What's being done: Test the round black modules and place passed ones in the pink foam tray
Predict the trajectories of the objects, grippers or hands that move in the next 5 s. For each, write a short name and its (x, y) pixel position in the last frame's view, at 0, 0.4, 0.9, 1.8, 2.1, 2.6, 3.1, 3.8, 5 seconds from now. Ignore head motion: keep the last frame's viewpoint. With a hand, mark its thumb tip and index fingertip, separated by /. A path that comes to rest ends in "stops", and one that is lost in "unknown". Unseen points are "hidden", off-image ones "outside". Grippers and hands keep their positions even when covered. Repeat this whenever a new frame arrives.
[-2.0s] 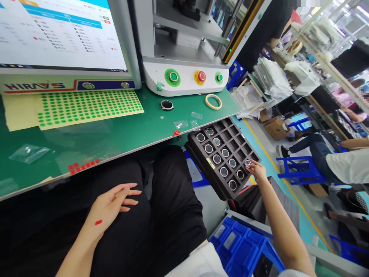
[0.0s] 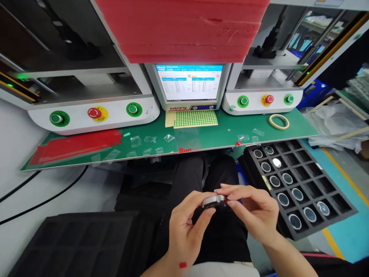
round black module with silver rim: (214, 202) (216, 215) (215, 220) (190, 182) (197, 180) (195, 176) (165, 168) (185, 186) (172, 170)
small clear plastic film: (169, 138) (169, 138) (169, 138) (169, 138) (169, 138) (169, 138) (167, 139) (200, 177) (216, 130)
small red sticker: (183, 265) (180, 276) (172, 274) (182, 242) (186, 237) (179, 222) (141, 200) (150, 220) (129, 212)
small red sticker: hidden hidden hidden (223, 206) (207, 208) (186, 210) (146, 192) (160, 211) (140, 199)
left hand: (213, 205)/(218, 198) (208, 219)/(220, 206) (206, 224)/(217, 212) (193, 191)/(196, 183) (194, 187)/(197, 179) (194, 179)/(196, 174) (165, 164)/(167, 162) (188, 183)/(194, 189) (171, 166)/(180, 168)
right hand: (228, 205)/(227, 201) (227, 214)/(228, 209) (225, 223)/(227, 221) (222, 206)/(221, 212) (192, 227)/(193, 232) (189, 200)/(197, 198) (171, 139)/(168, 139) (207, 187)/(200, 189) (214, 137)/(213, 136)

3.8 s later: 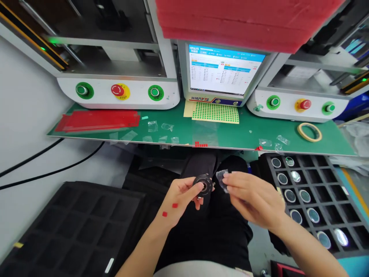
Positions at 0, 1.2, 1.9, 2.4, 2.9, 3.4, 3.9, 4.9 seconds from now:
round black module with silver rim: (203, 185) (195, 166) outside outside hidden hidden hidden hidden
small clear plastic film: (223, 179) (240, 128) (234, 135) (228, 136) (236, 138) stops
small red sticker: (165, 214) (147, 202) hidden hidden (213, 68) (170, 257) hidden hidden
small red sticker: (175, 205) (158, 191) hidden hidden (233, 69) (185, 235) (197, 232) (214, 228)
left hand: (207, 183)/(211, 190) (195, 162)/(200, 164) outside outside (302, 14)/(269, 64) (199, 187)/(207, 181) (200, 204)/(209, 198) (196, 178)/(196, 172)
right hand: (230, 192)/(223, 194) (236, 137)/(234, 135) (226, 145)/(225, 137) (219, 145)/(220, 138) (225, 149)/(226, 138) (224, 203)/(217, 194) (200, 239)/(197, 244) (220, 227)/(217, 234)

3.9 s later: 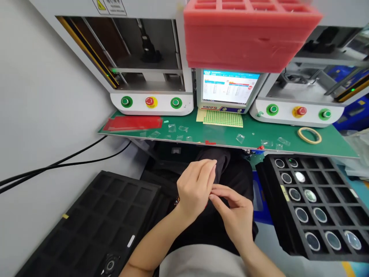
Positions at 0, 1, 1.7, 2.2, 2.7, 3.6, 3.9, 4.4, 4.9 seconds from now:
round black module with silver rim: (110, 265) (110, 265) (110, 265) (108, 265) (123, 225) (211, 180) (211, 182) (213, 184) (218, 187)
small red sticker: hidden hidden hidden hidden (115, 271) (162, 224) (183, 203) (184, 210) (186, 209)
small red sticker: (209, 187) (221, 193) (221, 192) (218, 194) (218, 184) (217, 163) (211, 167) (216, 179) (222, 193)
left hand: (211, 168)/(217, 162) (208, 158)/(207, 154) (101, 257)/(94, 262) (115, 262)/(108, 263) (131, 228)/(124, 228) (212, 198)/(207, 172) (217, 200)/(211, 169) (219, 201)/(217, 171) (222, 201)/(221, 174)
right hand: (210, 194)/(209, 194) (225, 194)/(223, 195) (221, 196)/(222, 195) (218, 196)/(219, 198) (216, 194)/(216, 193) (215, 184)/(218, 166) (215, 185)/(211, 170) (222, 192)/(224, 195) (221, 194)/(224, 196)

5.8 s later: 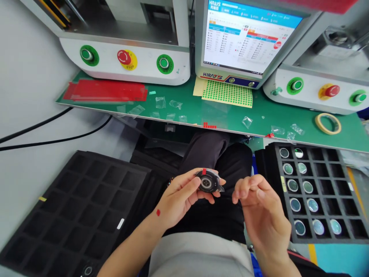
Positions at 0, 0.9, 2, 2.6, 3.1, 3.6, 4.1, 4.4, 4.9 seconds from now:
round black module with silver rim: (208, 182) (218, 202) (215, 221) (214, 223) (216, 222) (216, 212) (211, 184) (237, 118) (230, 119)
small red sticker: (158, 212) hidden (161, 232) hidden hidden hidden hidden (180, 176) (180, 180)
left hand: (203, 179)/(217, 174) (215, 210)/(230, 192) (211, 193)/(224, 215) (211, 197)/(220, 209) (210, 196)/(220, 207) (209, 187)/(222, 200) (212, 163)/(222, 179) (203, 150)/(208, 147) (183, 161)/(186, 174)
right hand: (256, 190)/(251, 189) (220, 204)/(212, 192) (212, 251)/(236, 205) (212, 251)/(233, 215) (214, 246)/(232, 216) (217, 233)/(230, 204) (211, 194)/(224, 186) (231, 125)/(237, 117) (219, 150)/(219, 145)

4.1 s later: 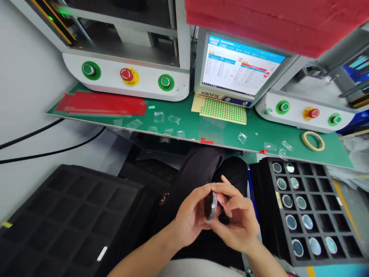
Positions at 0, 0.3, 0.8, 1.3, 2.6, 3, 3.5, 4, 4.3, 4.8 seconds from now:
round black module with silver rim: (211, 205) (234, 136) (227, 134) stops
round black module with silver rim: outside outside outside outside outside outside outside (56, 271) (155, 231) (213, 235)
small red sticker: hidden (178, 196) (180, 203) hidden (204, 248) (220, 224) (213, 224) (207, 230) (199, 224) (230, 198)
left hand: (213, 184)/(223, 201) (202, 168)/(208, 165) (183, 182)/(186, 196) (199, 203)/(201, 221) (193, 199)/(197, 218) (125, 213)/(123, 221) outside (63, 272)/(59, 276) (159, 227)/(155, 231) (222, 252)/(226, 218)
right hand: (212, 218)/(226, 209) (229, 143)/(235, 136) (219, 169)/(219, 165) (204, 229)/(204, 231) (205, 248)/(201, 260) (219, 232)/(222, 234) (214, 231)/(213, 229) (210, 232)/(210, 236) (214, 222)/(215, 219) (223, 231)/(231, 198)

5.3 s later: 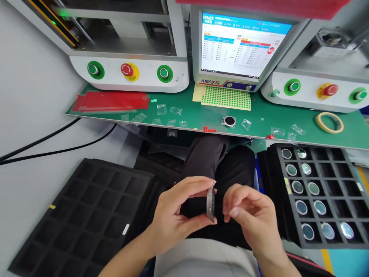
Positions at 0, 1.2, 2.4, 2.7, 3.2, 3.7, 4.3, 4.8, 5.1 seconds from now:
round black module with silver rim: (211, 204) (222, 211) (207, 201) (210, 206) (219, 215) (209, 209) (218, 224) stops
small red sticker: hidden hidden (208, 197) (214, 206) (212, 200) (209, 194) hidden hidden hidden
left hand: (215, 221)/(214, 185) (217, 222)/(230, 198) (207, 202)/(218, 198) (216, 213)/(225, 202) (218, 220)/(231, 202) (203, 185)/(220, 205) (210, 199)/(224, 218) (211, 200)/(224, 220) (213, 201)/(226, 220)
right hand: (225, 208)/(230, 205) (223, 217)/(229, 209) (227, 203)/(227, 196) (219, 206)/(213, 187) (223, 210)/(224, 188) (211, 234)/(233, 206) (217, 249)/(239, 218) (214, 249)/(241, 215) (215, 255)/(242, 213)

